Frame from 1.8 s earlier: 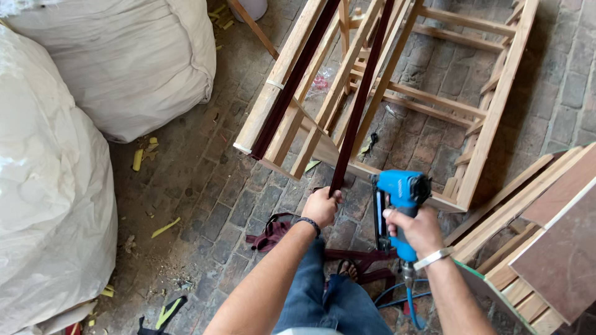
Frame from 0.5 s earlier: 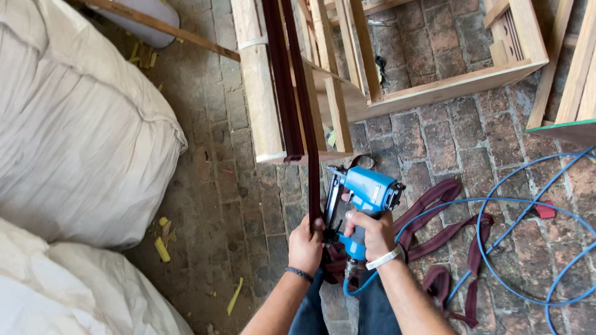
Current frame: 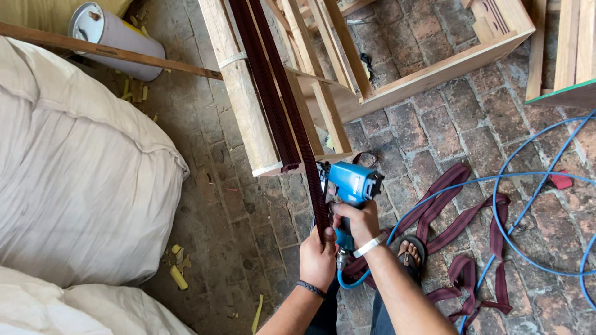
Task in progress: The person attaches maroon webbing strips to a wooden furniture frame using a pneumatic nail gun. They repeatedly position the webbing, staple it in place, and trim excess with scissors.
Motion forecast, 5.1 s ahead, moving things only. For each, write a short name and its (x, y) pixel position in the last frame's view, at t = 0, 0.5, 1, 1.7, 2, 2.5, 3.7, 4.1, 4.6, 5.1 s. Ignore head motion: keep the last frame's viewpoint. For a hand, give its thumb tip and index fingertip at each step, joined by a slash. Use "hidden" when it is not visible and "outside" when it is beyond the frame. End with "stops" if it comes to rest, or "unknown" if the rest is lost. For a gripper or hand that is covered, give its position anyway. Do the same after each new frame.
blue pneumatic staple gun: (349, 194) (376, 226) (384, 217) (364, 214) (364, 217) (393, 323) outside hidden hidden hidden
long maroon webbing strip: (322, 223) (301, 215) (288, 180) (287, 178) (289, 179) (283, 187) outside outside outside outside
blue air hose: (496, 177) (512, 192) (519, 195) (518, 195) (519, 197) (516, 203) outside outside stops
left hand: (330, 226)/(335, 228) (305, 224)/(305, 231) (279, 190)/(280, 192) (283, 184)/(283, 188) (284, 184)/(287, 190) (286, 194)/(289, 202) outside outside (387, 334)/(388, 325) outside
right hand: (337, 206)/(336, 205) (340, 220)/(336, 205) (333, 216)/(330, 198) (322, 213)/(321, 200) (322, 212)/(322, 198) (334, 247)/(338, 229) outside outside outside outside

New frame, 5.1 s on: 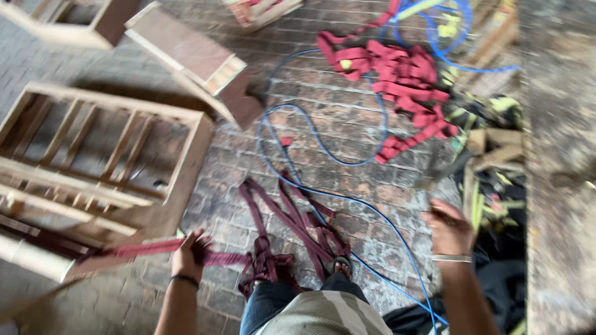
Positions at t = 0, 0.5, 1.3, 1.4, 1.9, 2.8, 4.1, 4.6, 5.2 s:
blue pneumatic staple gun: outside outside outside outside outside outside outside outside (411, 231)
large metal scissors: (436, 186) (150, 241) (130, 246) (141, 236) (149, 238) (184, 202) (543, 293) (578, 318) hidden
long maroon webbing strip: (198, 249) (143, 258) (99, 293) (85, 298) (94, 292) (143, 257) (328, 207) (341, 213) (275, 207)
blue air hose: (331, 195) (331, 195) (331, 195) (331, 195) (331, 195) (331, 195) (331, 195) (364, 227) (342, 208)
left hand: (194, 231)/(202, 229) (159, 242)/(172, 235) (97, 272)/(98, 274) (87, 275)/(76, 290) (99, 280)/(101, 283) (144, 249)/(150, 249) (333, 206)/(335, 211) (333, 193)/(344, 204) (273, 195)/(281, 196)
right hand: (427, 219)/(435, 204) (193, 257)/(181, 246) (154, 251)/(158, 245) (161, 236)/(168, 229) (163, 228)/(164, 222) (194, 210)/(201, 206) (524, 286)/(528, 298) outside (413, 224)/(418, 216)

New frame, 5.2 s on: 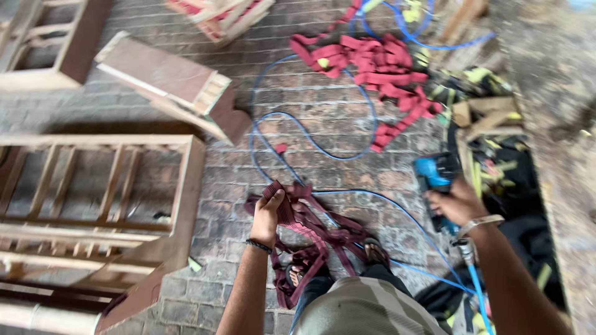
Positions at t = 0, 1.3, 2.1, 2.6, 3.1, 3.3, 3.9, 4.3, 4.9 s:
blue pneumatic staple gun: (438, 189) (115, 113) (5, 97) outside outside outside outside outside outside
long maroon webbing strip: (282, 205) (92, 212) outside outside outside outside outside outside outside
blue air hose: (349, 192) (164, 123) (64, 79) outside outside outside outside outside outside
left hand: (278, 192)/(286, 192) (82, 210)/(77, 205) outside outside outside outside outside outside outside
right hand: (424, 193)/(427, 184) (125, 123)/(113, 109) (16, 107)/(23, 104) outside outside outside outside outside outside

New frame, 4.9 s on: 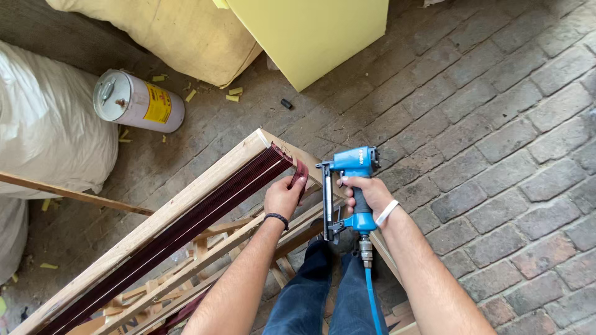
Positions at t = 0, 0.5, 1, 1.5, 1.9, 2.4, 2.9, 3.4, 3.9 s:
blue pneumatic staple gun: (351, 186) (336, 162) (332, 153) (336, 147) (343, 145) (305, 178) (148, 163) (40, 244) (20, 259)
long maroon webbing strip: (299, 179) (295, 168) (294, 164) (296, 163) (287, 172) (250, 210) (121, 240) (48, 312) (26, 311)
blue air hose: (372, 302) (385, 263) (386, 250) (391, 245) (374, 255) (350, 269) outside outside outside
left hand: (304, 179)/(304, 187) (302, 167)/(302, 177) (299, 165)/(299, 174) (302, 167)/(300, 174) (296, 180)/(284, 186) (255, 219)/(247, 214) (127, 245)/(116, 245) (30, 325)/(35, 319) (19, 320)/(17, 315)
right hand: (344, 181)/(341, 185) (329, 158)/(328, 164) (325, 149)/(327, 155) (329, 144)/(330, 150) (335, 140)/(333, 147) (294, 174)/(295, 179) (137, 169)/(151, 166) (36, 253)/(47, 248) (15, 267)/(26, 261)

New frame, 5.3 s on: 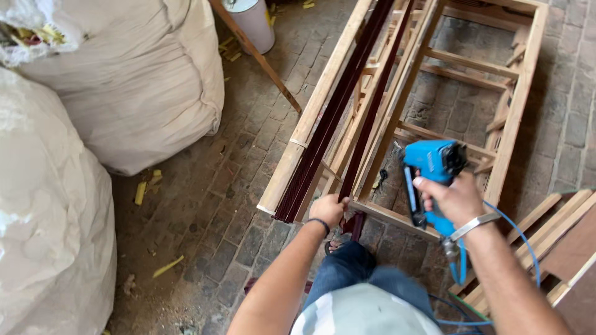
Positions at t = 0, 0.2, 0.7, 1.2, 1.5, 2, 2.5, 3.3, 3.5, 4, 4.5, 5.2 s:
blue pneumatic staple gun: (431, 179) (396, 201) (337, 200) (331, 198) (326, 202) (321, 206) (325, 226) (322, 223) (318, 217) (318, 214) (316, 216) (313, 214)
long maroon webbing strip: (346, 191) (335, 199) (308, 228) (299, 241) (292, 238) (292, 218) (306, 210) (309, 200) (305, 196) (305, 183) stops
blue air hose: (526, 244) (513, 225) (442, 212) (433, 205) (436, 206) (437, 209) (444, 210) (437, 216) (435, 214) (433, 214) (437, 226) (435, 223)
left hand: (348, 201)/(342, 211) (338, 198)/(330, 207) (309, 232)/(304, 241) (301, 246)/(295, 253) (296, 243)/(290, 251) (326, 184)/(320, 188) (318, 192)/(313, 201) (309, 202)/(305, 207) (305, 200)/(302, 203) (303, 182)/(299, 182) stops
right hand: (417, 183)/(421, 181) (386, 198)/(387, 205) (333, 194)/(331, 195) (320, 194)/(323, 195) (314, 195)/(316, 201) (311, 199)/(312, 201) (315, 220)/(317, 222) (316, 218)/(316, 219) (314, 212)/(316, 209) (314, 208)/(316, 205) (312, 209)/(313, 206) (309, 207)/(311, 204)

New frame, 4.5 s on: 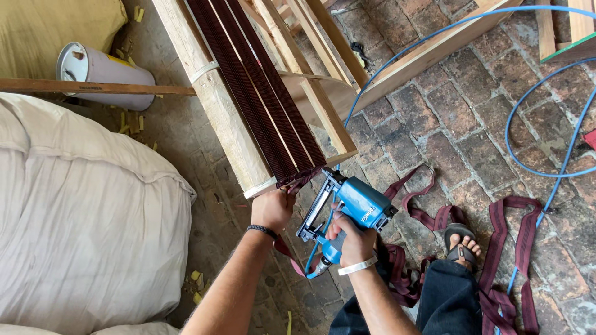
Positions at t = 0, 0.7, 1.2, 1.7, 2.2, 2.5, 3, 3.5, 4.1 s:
blue pneumatic staple gun: (350, 213) (343, 216) (346, 214) (368, 218) (435, 219) (469, 217) (476, 225) (378, 204) (370, 198)
long maroon webbing strip: (294, 187) (296, 191) (295, 190) (293, 192) (339, 178) (339, 178) (339, 178) (322, 173) (321, 181)
blue air hose: (517, 9) (512, 8) (494, 11) (533, 9) (570, 15) outside (583, 32) (539, 20) (526, 39)
left hand: (292, 193)/(283, 203) (294, 193)/(287, 200) (295, 194)/(286, 204) (298, 192)/(284, 194) (391, 225)/(387, 191) (441, 245)/(423, 198) (448, 269)/(433, 217) (335, 172)/(323, 173) (327, 181)/(324, 182)
right hand: (335, 213)/(332, 206) (328, 217)/(327, 209) (332, 214)/(330, 206) (362, 220)/(351, 215) (423, 219)/(407, 213) (469, 228)/(444, 219) (481, 231)/(456, 221) (369, 211)/(362, 202) (360, 204)/(352, 195)

